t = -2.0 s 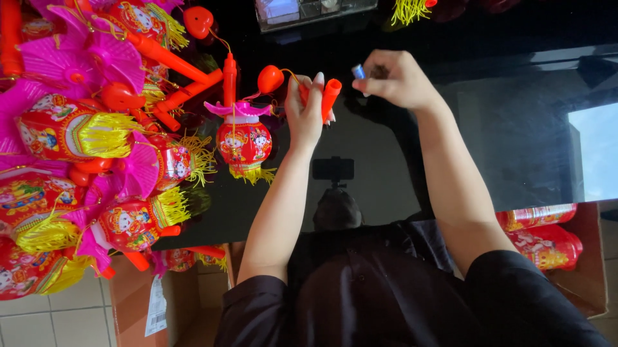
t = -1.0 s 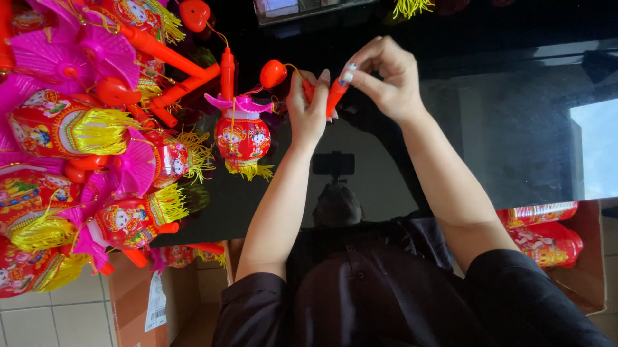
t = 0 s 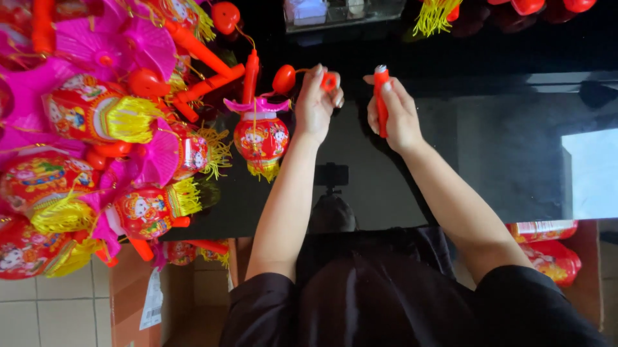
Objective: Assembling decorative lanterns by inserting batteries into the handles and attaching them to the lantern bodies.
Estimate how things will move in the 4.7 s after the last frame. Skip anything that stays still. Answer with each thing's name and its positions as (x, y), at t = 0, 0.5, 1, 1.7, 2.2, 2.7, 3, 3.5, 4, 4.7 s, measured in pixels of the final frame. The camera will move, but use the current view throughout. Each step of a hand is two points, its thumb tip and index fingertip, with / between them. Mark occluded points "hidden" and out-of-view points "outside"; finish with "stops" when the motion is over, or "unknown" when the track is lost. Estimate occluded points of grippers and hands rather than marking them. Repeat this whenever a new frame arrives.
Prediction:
red tubular lantern handle: (382, 102) (362, 104) (363, 105) (363, 102) (364, 104) (370, 110) (376, 118) (373, 116) (373, 108) (378, 118)
left hand: (322, 71)/(325, 76) (347, 77)/(346, 78) (352, 80)/(346, 75) (359, 87)/(352, 72) (360, 88)/(351, 71) (363, 87)/(354, 68) (363, 90)/(359, 71) (362, 92)/(360, 77) (367, 91)/(357, 82) (363, 90)/(364, 70)
right hand: (385, 84)/(370, 80) (361, 107)/(361, 95) (356, 114)/(358, 97) (358, 112)/(361, 101) (361, 108)/(366, 96) (363, 107)/(361, 100) (372, 105)/(367, 107) (369, 103)/(363, 104) (359, 110)/(373, 101) (366, 108)/(370, 105)

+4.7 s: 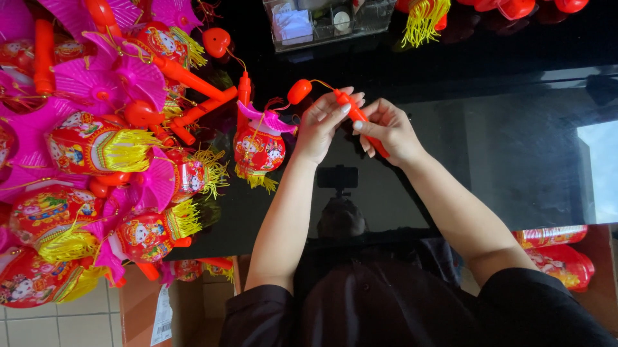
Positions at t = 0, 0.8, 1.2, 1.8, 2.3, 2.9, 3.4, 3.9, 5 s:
small red lantern with pink roof, yellow tassel and corded cap: (259, 151) (262, 149) (262, 148) (262, 147) (260, 146) (266, 136) (275, 131) (275, 125) (320, 113)
red tubular lantern handle: (368, 133) (370, 131) (367, 135) (358, 123) (355, 124) (360, 142) (366, 129) (357, 129) (387, 97)
left hand: (350, 107)/(350, 87) (347, 107)/(348, 85) (344, 107)/(346, 90) (353, 108)/(348, 95) (347, 107)/(345, 99) (346, 114)/(353, 97) (352, 113)/(366, 93) (341, 107)/(369, 100) (343, 110)/(297, 86)
right hand: (355, 124)/(360, 120) (364, 115)/(355, 119) (360, 115)/(352, 122) (351, 126)/(351, 124) (348, 127)/(347, 131) (362, 116)/(349, 132) (372, 112)/(348, 136) (366, 118)/(347, 135) (400, 86)/(377, 104)

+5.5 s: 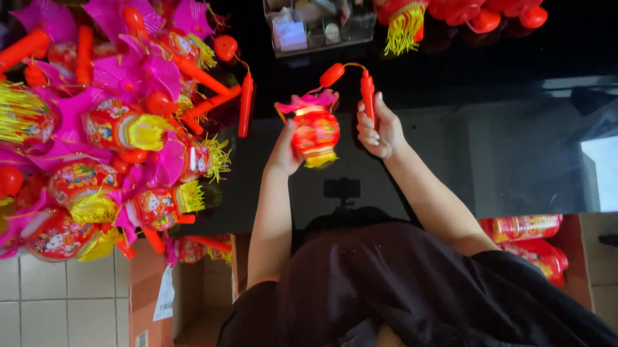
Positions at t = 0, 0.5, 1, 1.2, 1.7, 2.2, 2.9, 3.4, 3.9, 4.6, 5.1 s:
small red lantern with pink roof, yellow tassel and corded cap: (315, 130) (312, 132) (312, 123) (316, 124) (319, 126) (319, 129) (327, 156) (329, 158) (330, 156) (321, 145) (285, 134)
red tubular lantern handle: (368, 100) (367, 103) (365, 102) (368, 107) (365, 109) (364, 109) (353, 141) (354, 157) (355, 156) (359, 145) (367, 138)
left hand: (294, 119)/(314, 115) (291, 131)/(308, 112) (302, 123)/(302, 99) (309, 125)/(307, 103) (316, 124)/(313, 109) (316, 125)/(313, 109) (329, 179)/(313, 126) (323, 173)/(310, 141) (318, 165)/(310, 147) (330, 148)/(312, 145) (344, 156)/(334, 136)
right hand: (381, 93)/(361, 107) (380, 98)/(360, 110) (378, 97)/(357, 111) (381, 100)/(359, 113) (377, 101)/(357, 115) (372, 102)/(355, 113) (363, 174)/(358, 161) (360, 182)/(356, 177) (362, 185)/(355, 177) (359, 134)/(353, 135) (365, 123)/(357, 126)

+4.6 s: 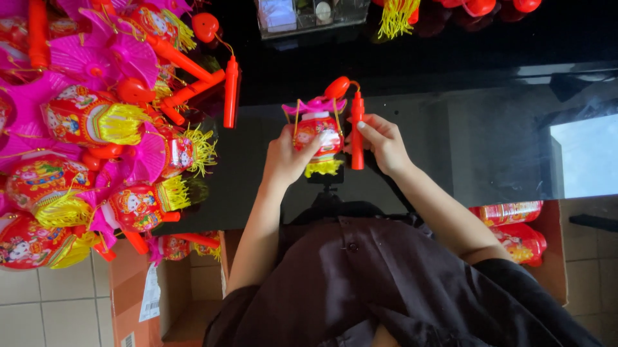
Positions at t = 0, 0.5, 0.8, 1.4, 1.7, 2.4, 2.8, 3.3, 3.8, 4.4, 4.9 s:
small red lantern with pink roof, yellow tassel and corded cap: (318, 136) (282, 125) (282, 126) (283, 123) (283, 124) (284, 124) (274, 130) stops
red tubular lantern handle: (357, 135) (365, 128) (367, 132) (363, 128) (363, 132) (361, 126) (357, 121) (359, 124) (356, 122) (369, 125) (367, 124)
left hand: (328, 139)/(307, 136) (345, 148)/(335, 127) (365, 112)/(358, 106) (354, 105)/(360, 107) (354, 107)/(361, 109) (353, 108)/(360, 108) (349, 106)/(349, 110) (344, 101)/(341, 109) (338, 101)/(343, 103) (341, 102)/(351, 98) (340, 102)/(351, 98)
right hand: (357, 124)/(350, 124) (362, 112)/(355, 115) (368, 113)/(360, 121) (361, 119)/(358, 121) (363, 120)/(358, 124) (361, 117)/(358, 124) (360, 123)/(355, 131) (368, 130)/(364, 140) (365, 133)/(362, 139) (375, 131)/(377, 131) (372, 133)/(378, 128)

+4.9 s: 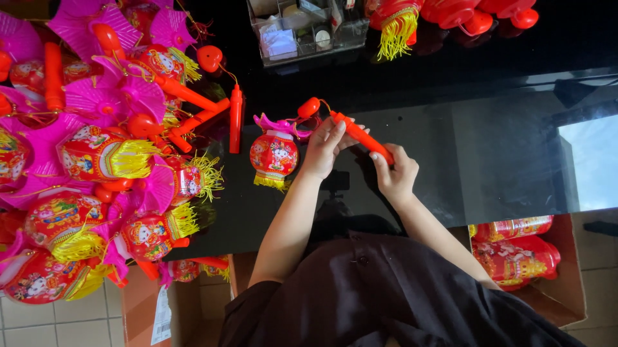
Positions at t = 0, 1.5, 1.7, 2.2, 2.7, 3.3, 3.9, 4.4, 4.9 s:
small red lantern with pink roof, yellow tassel and corded cap: (274, 154) (272, 155) (270, 158) (269, 156) (269, 154) (265, 156) stops
red tubular lantern handle: (370, 144) (364, 139) (355, 141) (335, 175) (360, 110) (350, 142) (360, 109) (398, 143) (362, 155)
blue and white battery: hidden hidden hidden (331, 133) (330, 144) hidden hidden (360, 109) (360, 109)
blue and white battery: hidden hidden hidden hidden (337, 151) hidden hidden (368, 110) (368, 110)
left hand: (343, 123)/(353, 119) (328, 116)/(343, 113) (323, 114)/(338, 111) (319, 111)/(334, 114) (331, 116)/(355, 121) (331, 115)/(352, 112) (329, 116)/(339, 116) (339, 120)/(349, 120) (336, 121)/(344, 122)
right hand: (376, 152)/(381, 147) (369, 152)/(376, 143) (362, 161)/(365, 156) (341, 197)/(335, 187) (372, 91)/(370, 84) (337, 148)/(344, 126) (354, 116)/(360, 94) (396, 140)/(392, 129) (354, 156)/(354, 153)

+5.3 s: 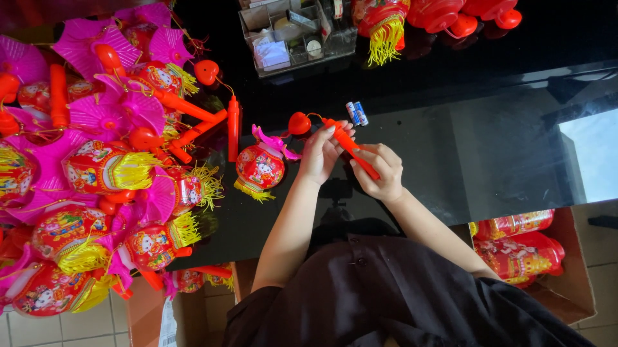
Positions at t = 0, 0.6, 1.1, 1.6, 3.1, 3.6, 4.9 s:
right hand: (353, 158)/(353, 152) (352, 156)/(353, 150) (351, 152)/(350, 146) (350, 156)/(358, 140) (352, 151)/(363, 142) (353, 153)/(360, 143) (342, 157)/(360, 147)

